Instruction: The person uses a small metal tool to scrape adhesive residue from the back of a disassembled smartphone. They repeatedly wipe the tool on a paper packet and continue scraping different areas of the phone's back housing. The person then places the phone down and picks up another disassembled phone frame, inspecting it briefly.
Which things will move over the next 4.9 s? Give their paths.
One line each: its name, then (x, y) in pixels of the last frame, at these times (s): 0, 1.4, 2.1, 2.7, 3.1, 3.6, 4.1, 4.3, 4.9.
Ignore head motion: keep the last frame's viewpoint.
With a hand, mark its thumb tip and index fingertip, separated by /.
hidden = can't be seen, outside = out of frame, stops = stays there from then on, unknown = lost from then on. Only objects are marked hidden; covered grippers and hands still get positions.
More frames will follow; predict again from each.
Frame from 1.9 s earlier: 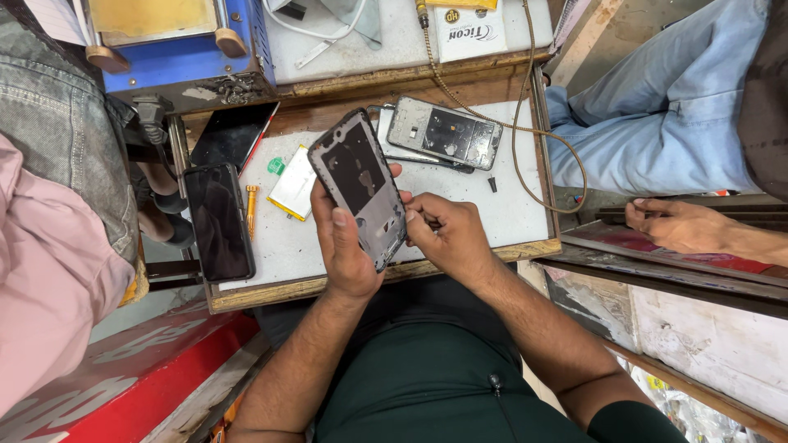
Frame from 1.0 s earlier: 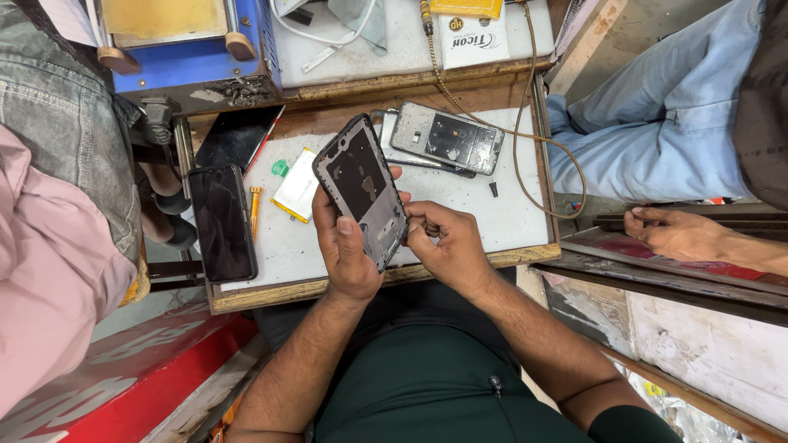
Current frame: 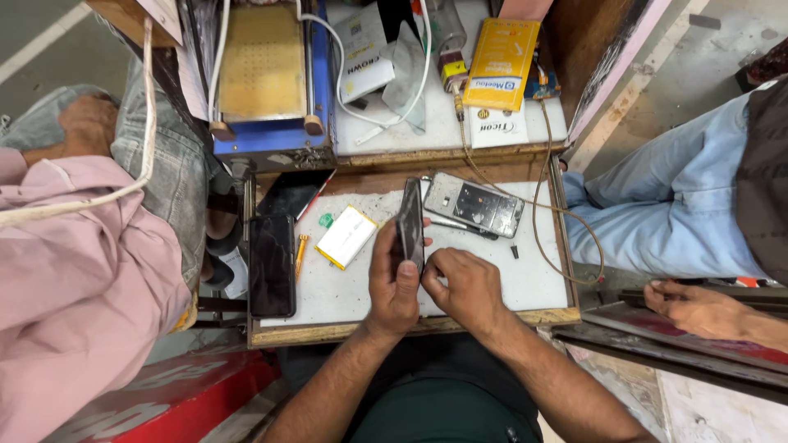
grey phone housing with black panel: (411, 229) (406, 236) (386, 241) (438, 268) (373, 242) (364, 235) (403, 271) (448, 307) (364, 260)
left hand: (407, 263)/(400, 219) (401, 275)/(400, 218) (378, 283)/(385, 216) (439, 316)/(433, 265) (373, 288)/(356, 217) (333, 270)/(374, 202) (399, 319)/(416, 245) (432, 348)/(444, 289) (365, 309)/(369, 228)
right hand: (429, 267)/(435, 270) (429, 269)/(433, 267) (424, 284)/(417, 275) (420, 283)/(428, 268) (418, 302)/(421, 303) (424, 264)/(406, 274) (422, 283)/(414, 285) (425, 293)/(420, 286) (415, 377)/(419, 378)

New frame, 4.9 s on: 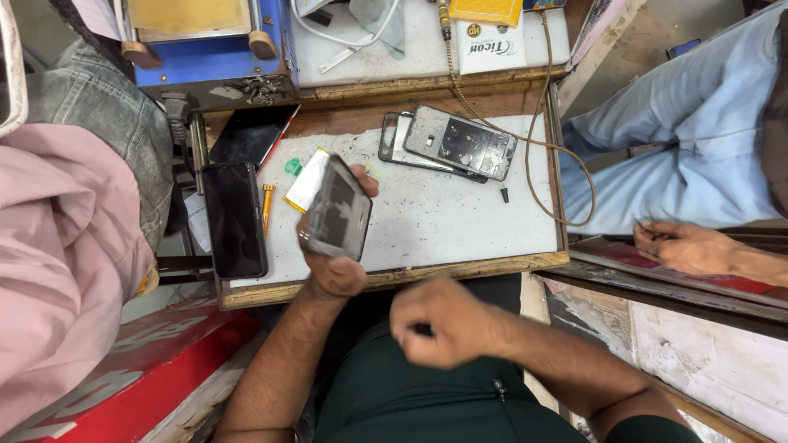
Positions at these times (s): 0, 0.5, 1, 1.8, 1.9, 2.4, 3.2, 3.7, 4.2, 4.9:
grey phone housing with black panel: (339, 210) (404, 229) (440, 244) (377, 201) (378, 200) (384, 193) (394, 200) (377, 196) (363, 189) (451, 236)
left hand: (344, 266)/(342, 172) (404, 278)/(394, 207) (435, 289)/(443, 230) (369, 242)/(387, 171) (370, 241)/(387, 168) (370, 234)/(390, 161) (393, 246)/(393, 181) (370, 237)/(386, 169) (350, 225)/(367, 153) (445, 278)/(449, 210)
right hand: (402, 328)/(406, 329) (400, 220)/(395, 217) (405, 228)/(400, 220) (413, 219)/(402, 224) (415, 214)/(402, 223) (417, 210)/(403, 220) (419, 215)/(402, 221) (412, 220)/(404, 228) (404, 233)/(401, 223) (414, 244)/(413, 226)

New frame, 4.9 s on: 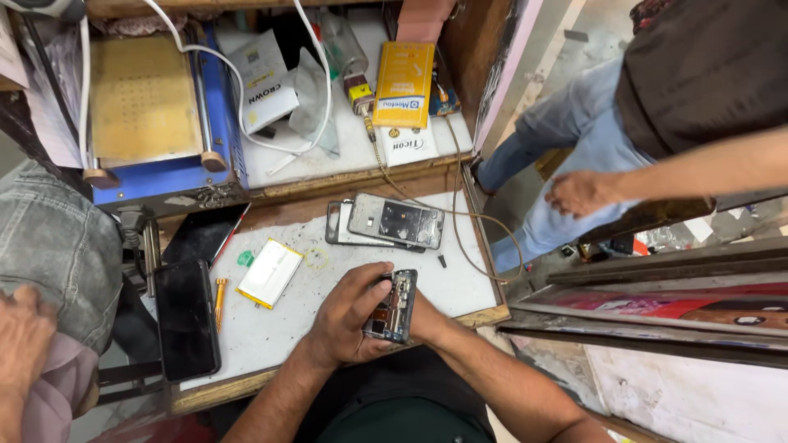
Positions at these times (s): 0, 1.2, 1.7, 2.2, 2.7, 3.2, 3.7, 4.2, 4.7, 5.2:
grey phone housing with black panel: (392, 305) (322, 287) (324, 293) (327, 302) (330, 307) (330, 311) (299, 290) (374, 324) (357, 326) (255, 290)
left hand: (391, 345)/(386, 282) (328, 340)/(342, 254) (331, 343)/(354, 267) (331, 353)/(359, 279) (335, 353)/(353, 277) (335, 355)/(353, 277) (330, 287)/(335, 265) (379, 299)/(377, 270) (371, 293)/(363, 269) (291, 282)/(298, 271)
right hand: (366, 318)/(364, 300) (358, 304)/(344, 308) (358, 306)/(346, 306) (359, 315)/(346, 304) (361, 315)/(347, 306) (360, 321)/(345, 302) (376, 288)/(364, 281) (376, 289)/(377, 281) (361, 288)/(372, 291) (356, 364)/(358, 360)

